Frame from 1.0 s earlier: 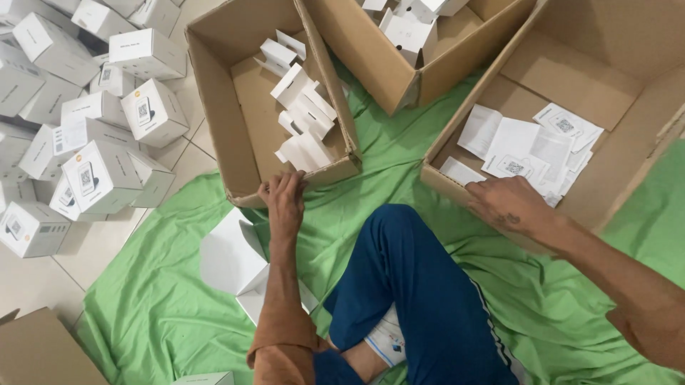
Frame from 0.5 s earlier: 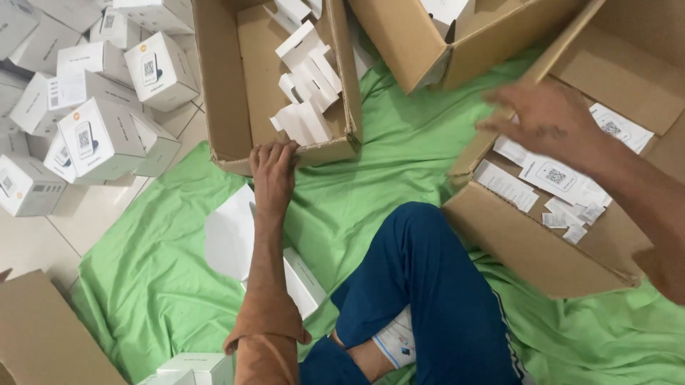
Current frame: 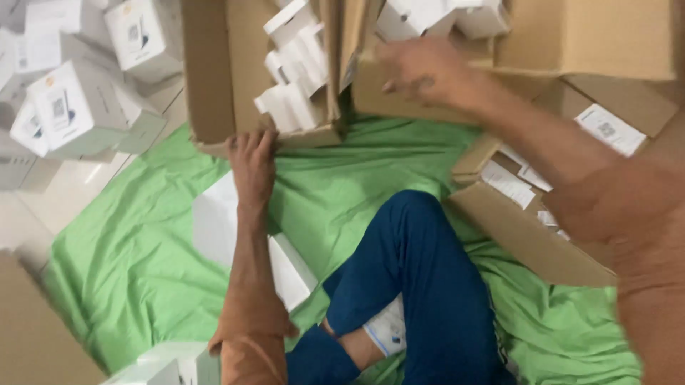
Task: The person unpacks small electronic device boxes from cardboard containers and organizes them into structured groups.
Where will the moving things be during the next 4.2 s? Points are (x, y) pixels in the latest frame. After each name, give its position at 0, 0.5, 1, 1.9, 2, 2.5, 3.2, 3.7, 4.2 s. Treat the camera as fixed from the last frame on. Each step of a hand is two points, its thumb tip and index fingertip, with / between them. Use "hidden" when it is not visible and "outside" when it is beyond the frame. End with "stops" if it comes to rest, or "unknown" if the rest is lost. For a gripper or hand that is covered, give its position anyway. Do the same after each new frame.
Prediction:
cardboard box with folded white inserts: (265, 66) (243, 39) (240, 122) stops
cardboard box with holed white inserts: (460, 48) (451, 43) (441, 19) (379, 100) stops
cardboard box with paper leaflets: (562, 187) (562, 187) (677, 78) (510, 150) stops
small white device box: (268, 257) (268, 257) (268, 257) (268, 257) (268, 257) (254, 266) (263, 284) (257, 283) (268, 277)
left hand: (274, 142)/(276, 129) (278, 141)/(275, 122) (428, 128)/(422, 103) (250, 285)/(242, 276) (244, 295)/(234, 283) (218, 282)/(225, 268) (228, 306)/(224, 294) (237, 311)/(233, 295) (266, 300)/(250, 294)
right hand: (388, 85)/(392, 70) (377, 155)/(369, 133) (618, 194)/(598, 170) (333, 254)/(320, 233) (278, 280)/(260, 260) (241, 238)/(252, 227) (276, 268)/(263, 257) (263, 269)/(266, 253) (286, 278)/(280, 247)

